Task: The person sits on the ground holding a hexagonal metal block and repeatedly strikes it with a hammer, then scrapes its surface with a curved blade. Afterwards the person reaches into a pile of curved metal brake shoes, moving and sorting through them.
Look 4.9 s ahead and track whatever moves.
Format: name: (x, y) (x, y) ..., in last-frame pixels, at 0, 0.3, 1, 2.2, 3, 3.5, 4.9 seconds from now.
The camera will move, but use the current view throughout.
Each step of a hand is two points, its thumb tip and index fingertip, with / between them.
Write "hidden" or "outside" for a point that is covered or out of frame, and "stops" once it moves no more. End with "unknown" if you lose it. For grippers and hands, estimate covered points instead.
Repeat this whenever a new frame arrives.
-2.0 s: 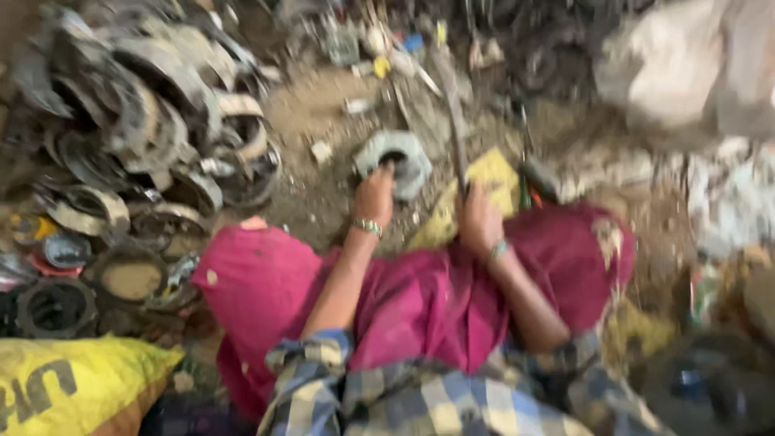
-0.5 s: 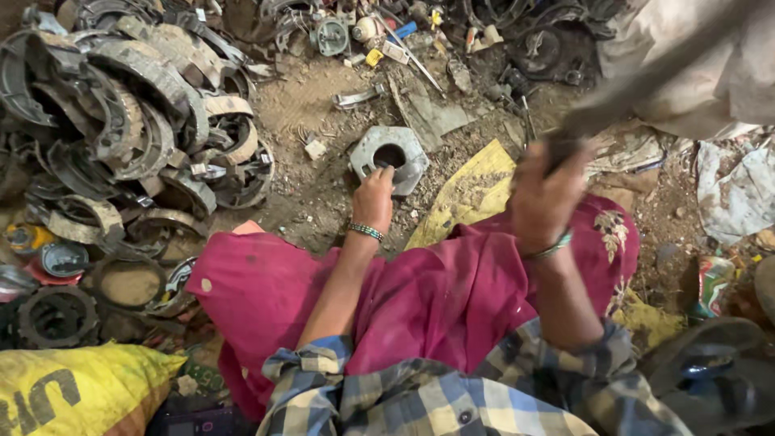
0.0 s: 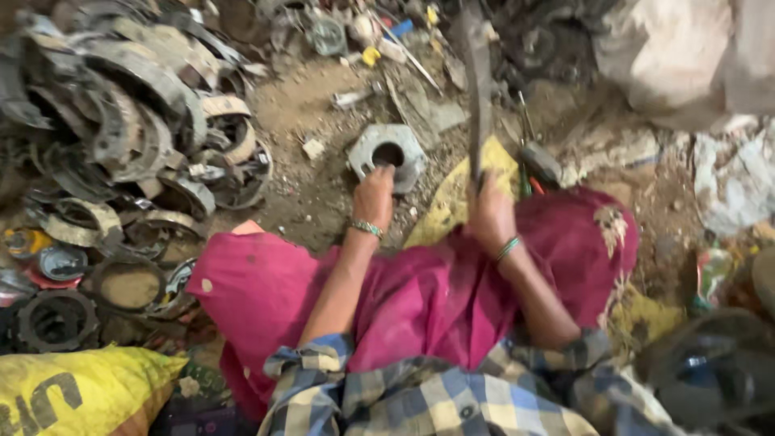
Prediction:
long curved metal blade: (480, 97) (670, 153) (537, 107) (665, 127) (564, 129) (672, 161) (655, 160)
right hand: (469, 182)/(483, 173) (542, 160)/(546, 157) (486, 173)/(496, 167) (526, 159)/(535, 151) (485, 194)/(489, 192) (561, 173)/(570, 165) (516, 170)/(528, 165)

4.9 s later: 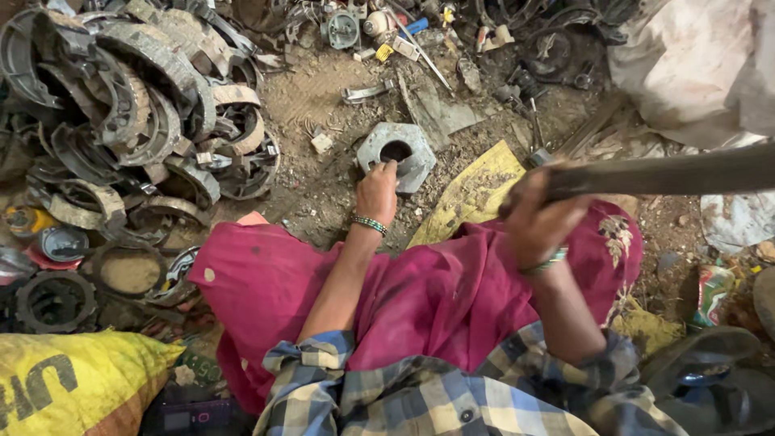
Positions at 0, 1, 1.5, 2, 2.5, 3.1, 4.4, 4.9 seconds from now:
long curved metal blade: (666, 174) (410, 152) (401, 148) (404, 149) (423, 157) (451, 139) (541, 91) (456, 148)
curved metal brake shoe: (406, 167) (397, 167) (394, 160) (364, 158) (394, 166) (395, 157) (402, 163) (400, 162)
left hand: (392, 177)/(393, 168) (396, 195)/(392, 167) (402, 179)/(387, 149) (360, 161)/(351, 143) (382, 165)/(380, 164) (402, 154)/(401, 151) (409, 155)/(408, 156) (412, 159)/(404, 156)
right hand: (525, 176)/(537, 172) (417, 222)/(431, 213) (407, 223)/(422, 213) (410, 223)/(425, 215) (432, 219)/(437, 220) (457, 230)/(468, 196) (505, 212)/(516, 195) (464, 225)/(475, 206)

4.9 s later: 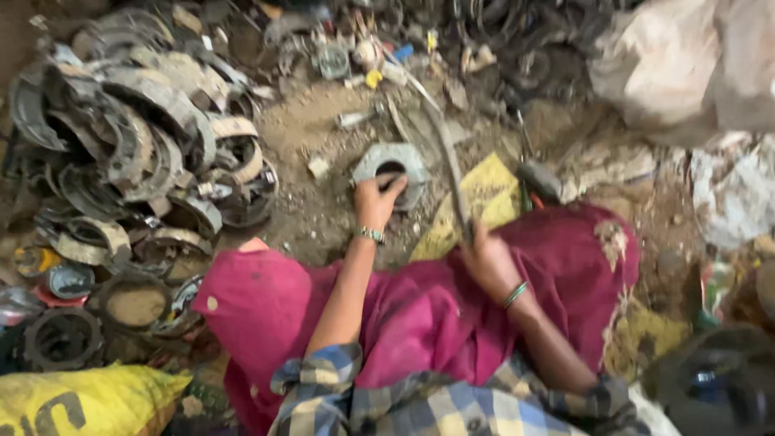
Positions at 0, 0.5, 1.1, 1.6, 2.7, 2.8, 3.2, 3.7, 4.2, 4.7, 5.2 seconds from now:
long curved metal blade: (449, 163) (430, 170) (439, 170) (468, 158) (445, 145) (455, 143) (451, 143) (428, 155) (428, 155) (440, 148) (418, 159)
curved metal brake shoe: (396, 180) (399, 181) (398, 183) (410, 169) (409, 173) (409, 173) (409, 173) (407, 172) (411, 172) (411, 174) (402, 185)
left hand: (407, 176)/(400, 174) (407, 179)/(400, 178) (403, 179)/(402, 179) (415, 198)/(410, 186) (403, 203)/(404, 204) (403, 204)/(404, 205) (397, 202)/(396, 207) (397, 198)/(399, 189) (404, 205)/(405, 207) (408, 209)/(405, 208) (395, 190)/(393, 181)
right hand: (463, 238)/(472, 218) (463, 237)/(474, 226) (489, 232)/(496, 226) (461, 224)/(469, 216) (443, 221)/(454, 209) (444, 217)/(454, 207) (442, 217)/(452, 205) (437, 221)/(448, 207) stops

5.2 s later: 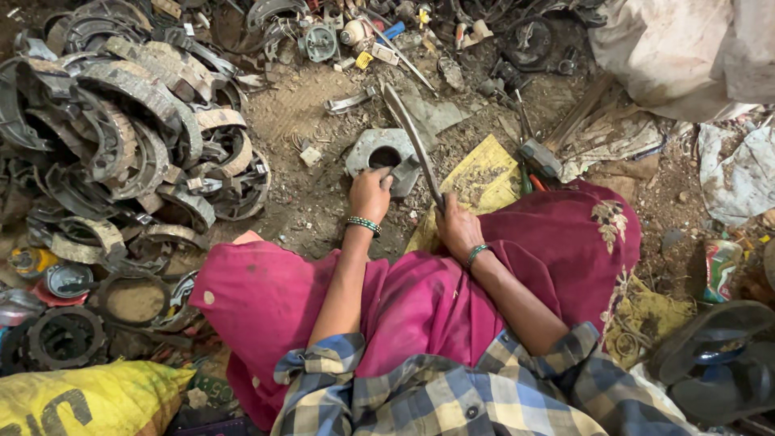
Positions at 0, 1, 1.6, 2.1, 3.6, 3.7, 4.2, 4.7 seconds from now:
long curved metal blade: (415, 143) (439, 152) (438, 158) (476, 117) (468, 113) (529, 77) (438, 134) (461, 132)
right hand: (435, 207)/(446, 197) (451, 207)/(460, 194) (449, 209)/(458, 199) (463, 190)/(472, 184) (459, 195)/(471, 185) (488, 174)/(499, 167) (449, 202)/(460, 194) (465, 195)/(471, 189)

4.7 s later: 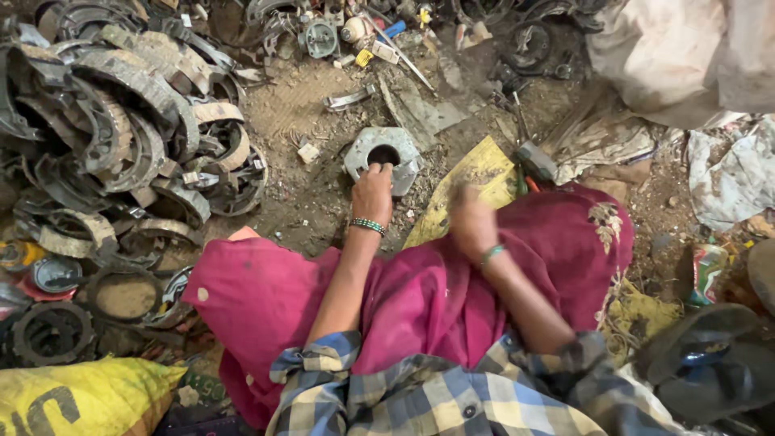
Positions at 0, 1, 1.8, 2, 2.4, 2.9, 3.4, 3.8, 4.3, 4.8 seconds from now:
long curved metal blade: (458, 133) (641, 99) (666, 171) (426, 148) (665, 125) (524, 89) (441, 141) (589, 134) (663, 154) (565, 108)
right hand: (461, 196)/(467, 190) (536, 161)/(542, 155) (530, 164)/(537, 158) (445, 205)/(456, 195) (521, 164)/(534, 155) (485, 180)/(497, 171) (446, 206)/(456, 194) (487, 187)/(493, 180) (539, 175)/(546, 170) (500, 174)/(510, 165)

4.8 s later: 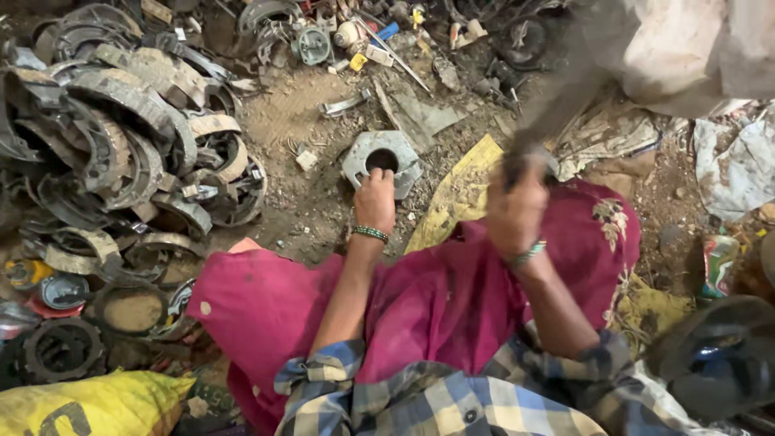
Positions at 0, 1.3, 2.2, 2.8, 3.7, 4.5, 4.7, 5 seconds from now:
long curved metal blade: (563, 103) (630, 99) (478, 126) (574, 118) (465, 109) (630, 90) (578, 119) (469, 97)
right hand: (500, 173)/(510, 163) (521, 171)/(529, 164) (470, 197)/(474, 185) (493, 185)/(500, 174) (460, 190)/(470, 178) (522, 154)/(531, 149) (489, 169)/(496, 163) (458, 185)/(469, 177)

